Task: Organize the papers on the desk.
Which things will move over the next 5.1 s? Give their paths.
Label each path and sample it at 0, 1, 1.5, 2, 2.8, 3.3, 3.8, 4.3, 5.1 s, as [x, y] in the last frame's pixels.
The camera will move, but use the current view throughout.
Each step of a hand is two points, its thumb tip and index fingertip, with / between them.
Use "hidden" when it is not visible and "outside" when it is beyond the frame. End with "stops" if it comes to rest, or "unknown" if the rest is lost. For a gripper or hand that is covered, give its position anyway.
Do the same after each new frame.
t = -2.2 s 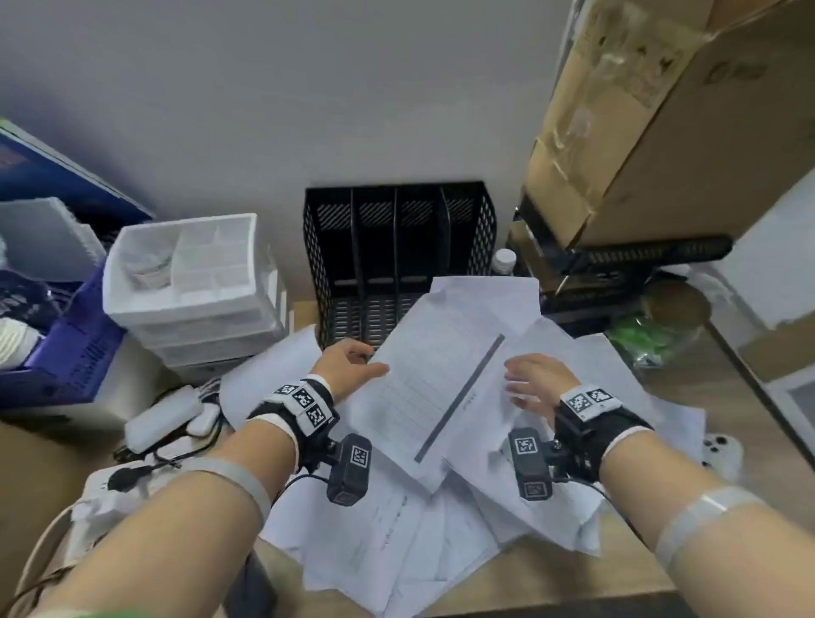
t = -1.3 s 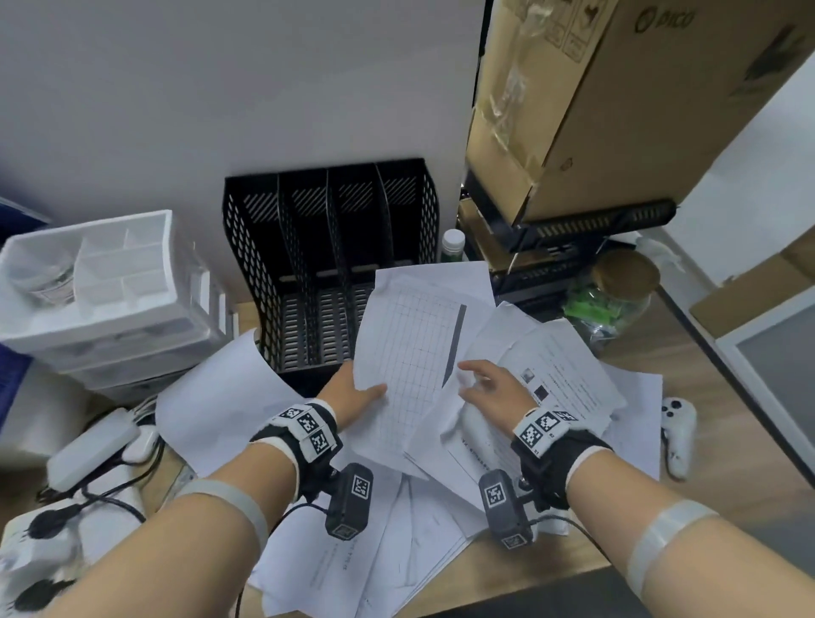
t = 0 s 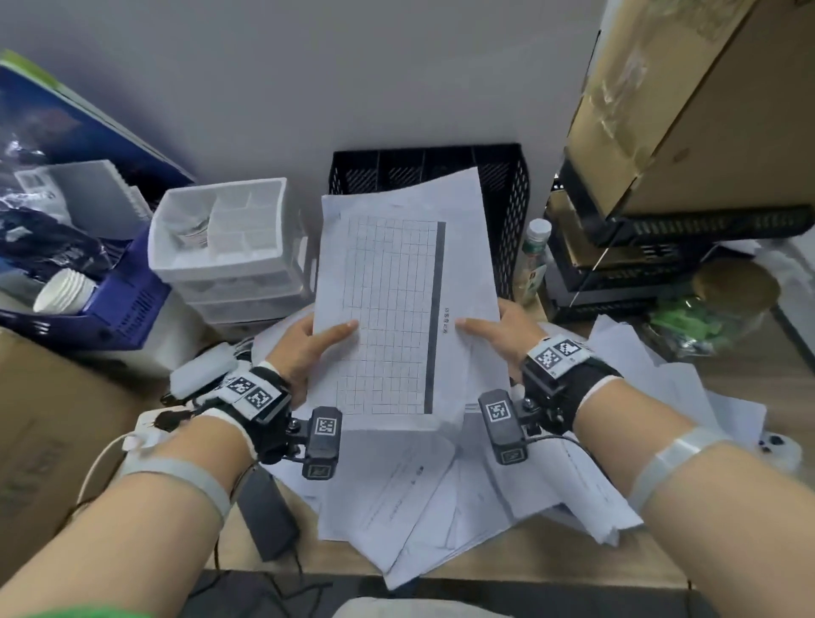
paper stack with dark-striped table form: [401, 310] [359, 375] [401, 369] [412, 365] [407, 333] [383, 315] [358, 345] [323, 345] [188, 404]
densely printed papers with yellow highlights: hidden [481, 414] [533, 420] [520, 457] [591, 304] [561, 349] [466, 501] [547, 477] [469, 462]
left hand: [357, 324]/[357, 314] [334, 380]/[327, 383] [375, 377]/[372, 375] [386, 373]/[382, 376] [381, 347]/[378, 344] [366, 329]/[363, 325] [339, 358]/[335, 357] [299, 360]/[297, 355] [148, 426]/[150, 419]
right hand: [454, 322]/[459, 311] [538, 448]/[568, 440] [593, 448]/[631, 420] [554, 478]/[531, 423] [566, 309]/[590, 276] [667, 330]/[687, 288] [557, 474]/[584, 466] [610, 479]/[647, 457] [396, 463]/[401, 454]

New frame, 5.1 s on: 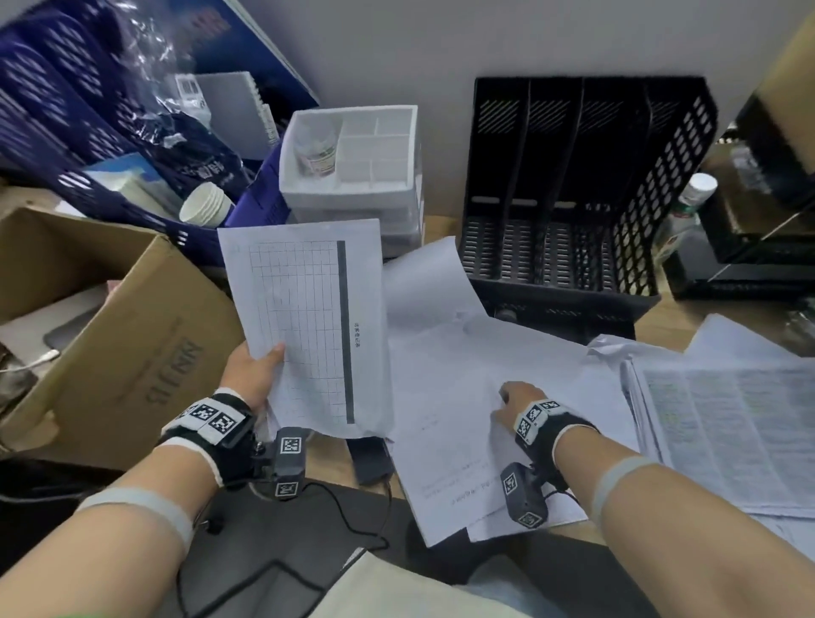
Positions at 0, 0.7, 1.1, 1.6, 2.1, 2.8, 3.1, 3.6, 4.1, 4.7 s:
paper stack with dark-striped table form: [312, 327] [469, 325] [538, 346] [564, 353] [637, 341] [647, 392] [639, 400] [595, 479] [593, 481] [599, 426]
curled sheets with columns of text: [427, 287] [427, 287] [418, 319] [432, 295] [471, 336] [443, 434] [368, 330] [355, 352] stops
white papers with a short title: [465, 414] [465, 414] [465, 414] [465, 414] [465, 414] [465, 414] [465, 414] [465, 414] [509, 375] [468, 291]
left hand: [280, 342]/[277, 337] [420, 344]/[421, 339] [395, 350]/[379, 344] [404, 308]/[396, 295] [405, 352]/[427, 353] [393, 406]/[408, 416] [351, 355]/[360, 348] [433, 420]/[425, 397] [441, 415]/[450, 402] [353, 291]/[377, 274]
right hand: [500, 415]/[507, 407] [500, 341]/[499, 328] [586, 347]/[588, 345] [602, 367]/[614, 356] [676, 363]/[694, 369] [681, 408]/[719, 422] [685, 425]/[717, 438] [655, 505]/[659, 516] [649, 508]/[657, 522] [665, 446]/[663, 453]

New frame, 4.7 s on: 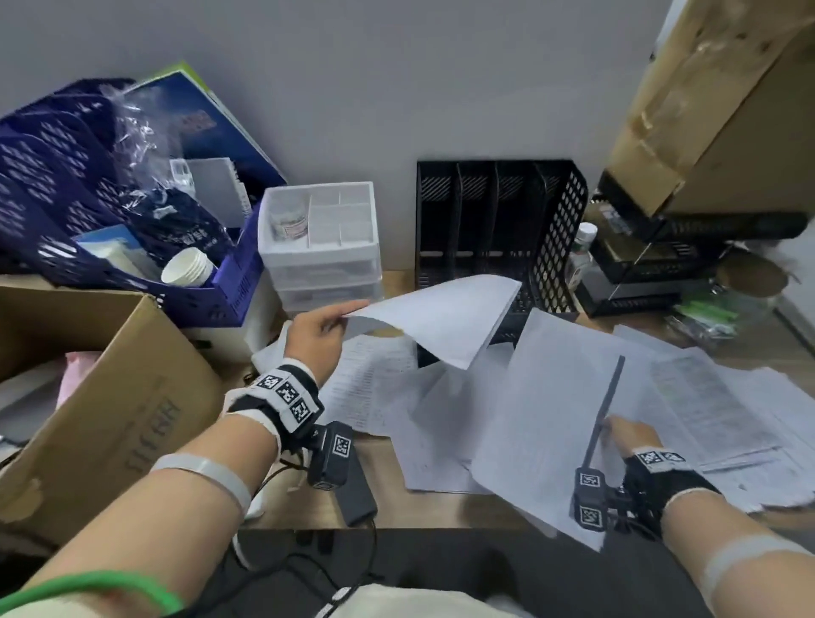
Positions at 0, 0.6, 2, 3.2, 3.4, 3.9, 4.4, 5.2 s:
paper stack with dark-striped table form: [558, 420] [591, 415] [622, 370] [588, 353] [590, 354] [546, 326] [494, 318] [398, 321]
crumpled papers with small black pictures: [770, 427] [770, 427] outside outside outside [758, 412] [737, 400] [737, 400]
white papers with a short title: [439, 316] [357, 342] [388, 344] stops
loose white sheets with faint print: [439, 427] [439, 427] [439, 427] [439, 427] [439, 427] [439, 427] [439, 427] [546, 425]
left hand: [345, 325]/[366, 308] [322, 396]/[315, 394] [599, 358]/[593, 356] [566, 344]/[553, 342] [567, 345]/[551, 344] [526, 334]/[516, 328] [484, 331]/[461, 328] [393, 344]/[377, 348]
right hand: [609, 423]/[610, 432] [637, 441]/[646, 440] [783, 458]/[791, 438] outside outside [721, 478]/[736, 487] [637, 485]/[678, 484] [558, 449]/[600, 449]

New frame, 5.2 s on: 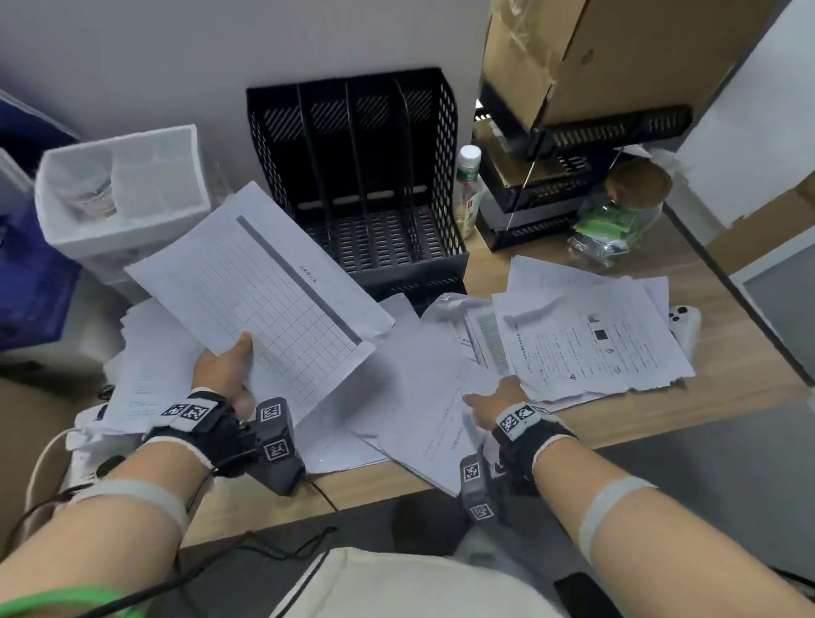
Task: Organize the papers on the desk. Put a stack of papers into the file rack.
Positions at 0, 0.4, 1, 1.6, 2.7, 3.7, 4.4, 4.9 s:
paper stack with dark-striped table form: [259, 299] [197, 342] [173, 368] [212, 372] [315, 349] [448, 369] [340, 387] [318, 365]
loose white sheets with faint print: [420, 395] [397, 385] [410, 388] [457, 371] [500, 340] stops
left hand: [252, 329]/[243, 334] [187, 372]/[180, 376] [171, 398]/[160, 411] [203, 399]/[185, 410] [285, 366]/[288, 359] [348, 416]/[351, 415] [266, 370]/[281, 366] [234, 328]/[227, 299]
right hand: [454, 404]/[501, 391] [434, 382]/[464, 345] [468, 336]/[459, 342] [511, 352]/[514, 351] [405, 369]/[411, 366] [456, 418]/[453, 410] [385, 358]/[400, 284] [355, 343]/[365, 326]

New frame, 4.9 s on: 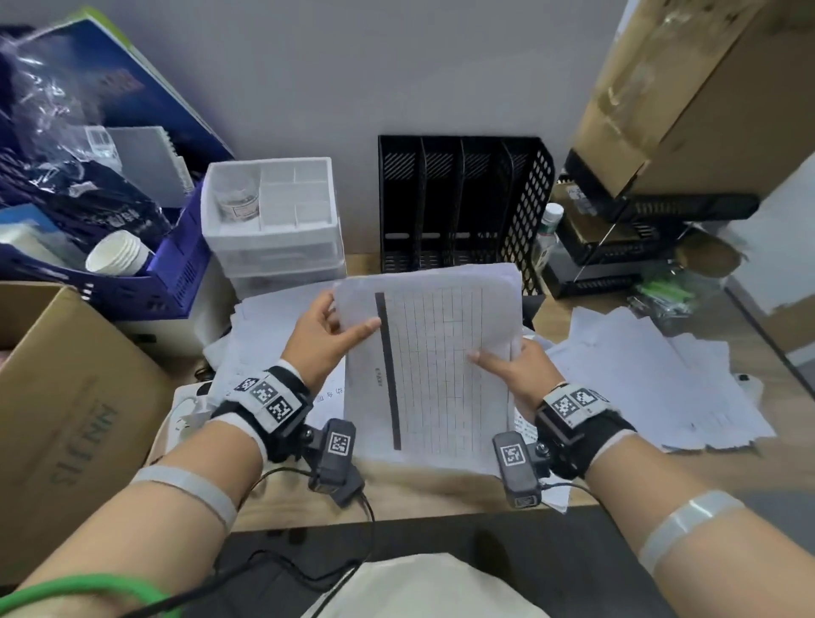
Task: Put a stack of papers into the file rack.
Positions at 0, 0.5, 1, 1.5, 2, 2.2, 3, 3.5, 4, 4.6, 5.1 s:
paper stack with dark-striped table form: [433, 367] [446, 341] [454, 368] [447, 348] [444, 356] [447, 381] [446, 398] [459, 443] [464, 453] [487, 433] [478, 403]
left hand: [377, 322]/[364, 299] [405, 335]/[402, 330] [425, 352]/[422, 343] [405, 313]/[399, 298] [379, 300]/[392, 313] [381, 298]/[398, 305] [380, 314]/[391, 322] [384, 454]/[372, 411] [388, 432]/[386, 425] [414, 427]/[425, 421] [453, 400]/[432, 368]
right hand: [467, 353]/[471, 341] [479, 351]/[487, 349] unknown

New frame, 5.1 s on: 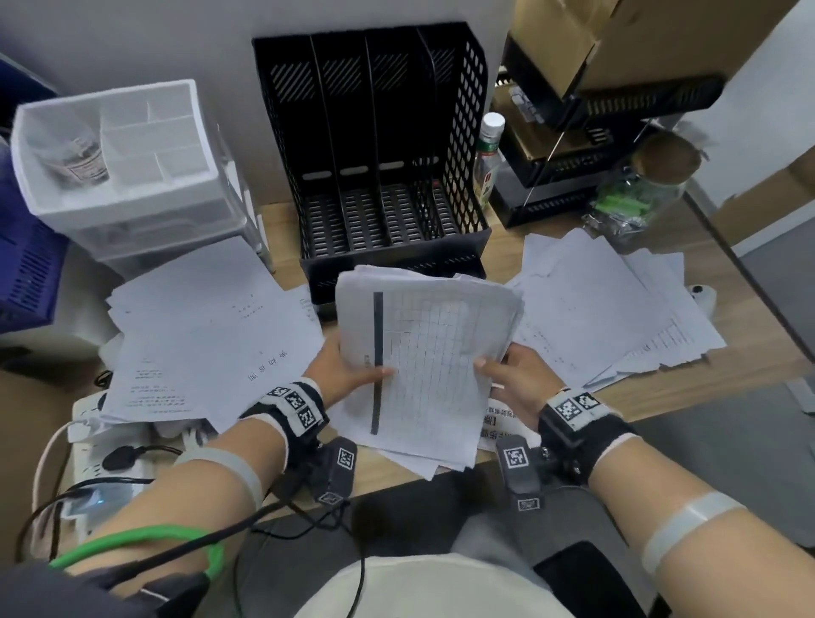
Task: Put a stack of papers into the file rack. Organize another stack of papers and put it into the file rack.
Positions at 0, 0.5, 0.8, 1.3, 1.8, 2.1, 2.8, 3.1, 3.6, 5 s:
paper stack with dark-striped table form: [423, 367] [396, 270] [406, 321] [358, 278] [313, 150] [307, 110] [316, 99] [311, 103] [287, 153] [272, 154]
curled sheets with columns of text: [146, 389] [146, 389] [146, 389] [146, 389] [146, 389] [146, 389] [146, 389] [146, 389] [146, 389] [267, 367]
white papers with a short title: [216, 329] [216, 329] [216, 329] [216, 329] [216, 329] [216, 329] [216, 329] [216, 329] [216, 329] [359, 307]
left hand: [394, 369]/[370, 333] [363, 304]/[357, 283] [361, 321]/[352, 306] [315, 268]/[317, 292] [307, 278]/[298, 194] [332, 289]/[281, 203] [348, 212]/[315, 189] [336, 225]/[327, 223] [281, 231]/[289, 251] [300, 278]/[309, 259]
right hand: [477, 362]/[472, 350] [452, 304]/[453, 280] [432, 320]/[444, 311] [389, 261]/[425, 248] [307, 184]/[296, 133] [317, 100]/[286, 70] [331, 65]/[324, 43] [325, 106]/[318, 72] [302, 223]/[297, 218] [375, 193]/[370, 175]

